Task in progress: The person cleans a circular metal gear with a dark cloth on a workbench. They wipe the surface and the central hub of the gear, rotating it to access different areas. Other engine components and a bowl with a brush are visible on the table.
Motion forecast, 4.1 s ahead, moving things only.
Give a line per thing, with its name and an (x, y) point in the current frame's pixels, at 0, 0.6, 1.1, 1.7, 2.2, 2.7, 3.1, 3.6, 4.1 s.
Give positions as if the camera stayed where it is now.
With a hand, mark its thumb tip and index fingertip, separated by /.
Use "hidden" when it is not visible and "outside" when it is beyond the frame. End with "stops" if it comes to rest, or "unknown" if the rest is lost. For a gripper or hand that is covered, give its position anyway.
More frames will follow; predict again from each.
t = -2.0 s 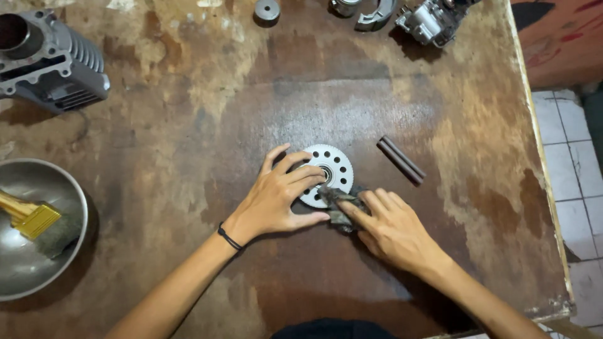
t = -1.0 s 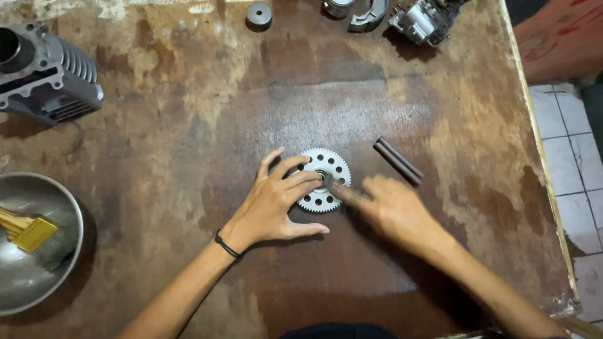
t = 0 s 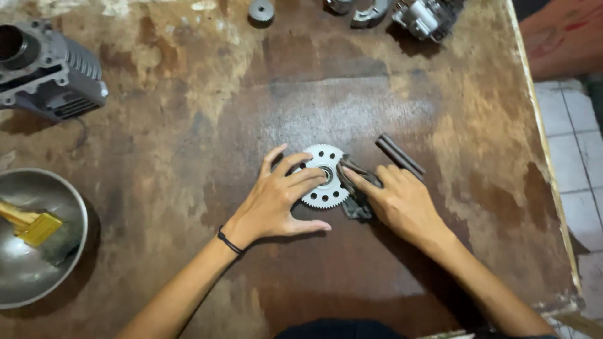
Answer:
dark grey cloth: (357, 191) (358, 192) (347, 203) (345, 206) (358, 179) (343, 208) (356, 181) (345, 199) (360, 175)
right hand: (369, 204)/(345, 178) (372, 206)/(340, 181) (363, 217)/(331, 196) (363, 216)/(331, 194) (372, 194)/(344, 170) (359, 221)/(327, 202) (365, 204)/(337, 183) (362, 214)/(333, 193) (370, 196)/(343, 172)

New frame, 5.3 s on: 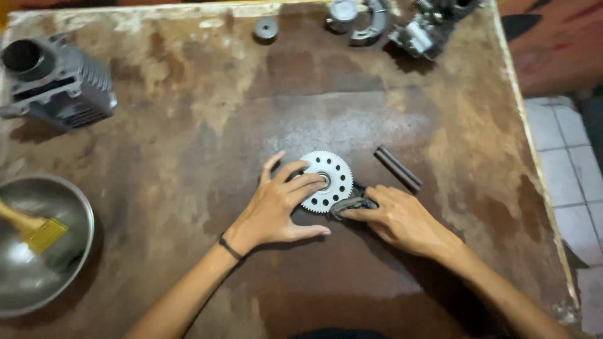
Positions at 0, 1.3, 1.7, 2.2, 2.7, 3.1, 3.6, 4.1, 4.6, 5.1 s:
dark grey cloth: (352, 203) (343, 206) (357, 190) (348, 204) (358, 187) (361, 179) (352, 198) (353, 200) (360, 184) (362, 184)
left hand: (326, 238)/(325, 190) (325, 236)/(321, 190) (325, 236)/(323, 188) (327, 237)/(324, 190) (326, 237)/(325, 189) (326, 237)/(324, 188) (326, 236)/(324, 191) (324, 223)/(326, 192) stops
right hand: (370, 222)/(346, 212) (357, 225)/(328, 205) (369, 219)/(335, 201) (367, 221)/(335, 202) (368, 207)/(341, 185) (371, 202)/(348, 172) (367, 223)/(335, 202) (368, 217)/(340, 193) (371, 207)/(347, 178) (369, 206)/(345, 176)

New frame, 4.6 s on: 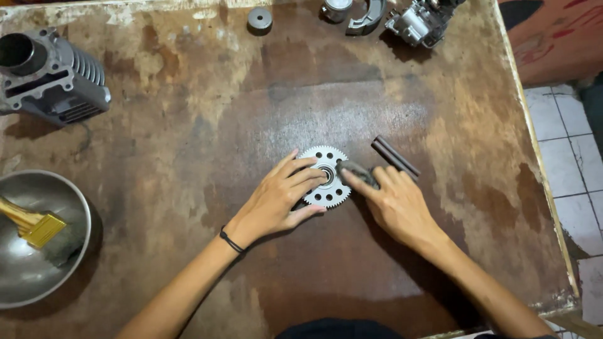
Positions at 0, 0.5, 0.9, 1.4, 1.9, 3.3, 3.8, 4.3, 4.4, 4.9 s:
dark grey cloth: (359, 173) (361, 173) (350, 192) (351, 192) (353, 194) (338, 195) (350, 188) stops
right hand: (370, 197)/(346, 167) (368, 195)/(344, 166) (357, 224)/(345, 184) (349, 226)/(346, 183) (350, 226)/(345, 185) (339, 223)/(335, 182) (347, 212)/(344, 173) (349, 213)/(346, 174) (348, 220)/(347, 180) (350, 218)/(349, 179)

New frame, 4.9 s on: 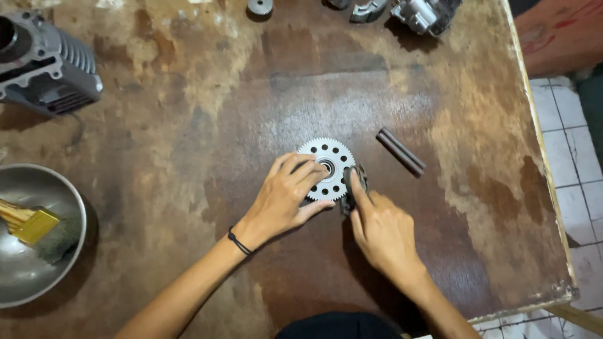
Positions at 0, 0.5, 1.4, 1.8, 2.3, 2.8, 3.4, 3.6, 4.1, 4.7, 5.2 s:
dark grey cloth: (358, 185) (360, 173) (356, 168) (347, 197) (351, 182) (347, 168) (328, 156) (347, 146) (344, 167) (358, 171) (357, 166)
right hand: (357, 213)/(357, 173) (358, 200)/(355, 162) (361, 200)/(343, 159) (359, 211)/(336, 175) (355, 207)/(339, 167) (352, 194)/(330, 164) (340, 177)/(315, 144) (350, 169)/(329, 143) (350, 194)/(330, 160) (363, 199)/(342, 164) (362, 194)/(339, 164)

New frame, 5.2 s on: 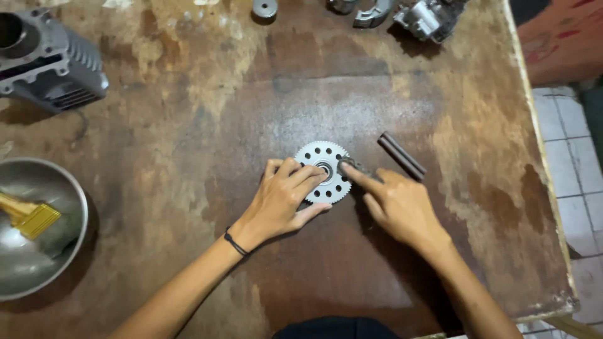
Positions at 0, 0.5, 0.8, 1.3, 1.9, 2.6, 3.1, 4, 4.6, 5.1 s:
dark grey cloth: (358, 169) (360, 175) (352, 194) (358, 185) (354, 192) (356, 178) (347, 203) (345, 196) (333, 178) (336, 175)
left hand: (327, 208)/(324, 177) (328, 207)/(323, 177) (326, 207)/(324, 176) (323, 207)/(324, 178) (312, 204)/(323, 178) (326, 208)/(323, 177) (323, 209)/(322, 179) (331, 216)/(324, 178) (330, 209)/(311, 141) (330, 207)/(311, 138)
right hand: (363, 198)/(341, 167) (367, 202)/(343, 173) (359, 217)/(337, 184) (363, 213)/(339, 180) (358, 216)/(340, 179) (358, 209)/(346, 165) (359, 226)/(335, 186) (350, 227)/(327, 188) (340, 213)/(325, 170) (338, 204)/(321, 169)

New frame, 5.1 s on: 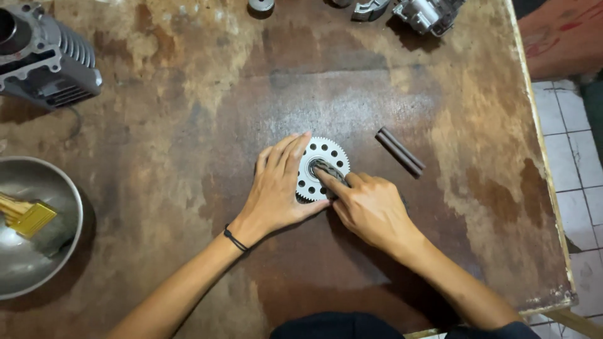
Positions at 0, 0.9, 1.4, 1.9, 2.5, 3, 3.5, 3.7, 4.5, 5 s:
round perforated metal gear: (319, 169) (315, 171) (314, 170) (313, 173) (315, 173) (315, 172) (312, 174) (304, 194) (300, 185) (313, 174)
dark grey cloth: (333, 172) (328, 145) (310, 169) (304, 186) (316, 160) (316, 191) (363, 157) (314, 154) (311, 151) (331, 143)
left hand: (327, 205)/(306, 135) (325, 207)/(297, 132) (320, 206)/(294, 129) (314, 210)/(293, 129) (322, 208)/(295, 128) (316, 210)/(294, 127) (321, 210)/(294, 127) (320, 210)/(290, 128) stops
right hand: (335, 201)/(317, 166) (334, 172)/(315, 139) (316, 185)/(294, 159) (316, 210)/(295, 190) (320, 190)/(297, 163) (333, 208)/(312, 194) (383, 152)/(375, 138) (320, 188)/(325, 154) (304, 173)/(317, 150) (328, 155)/(342, 148)

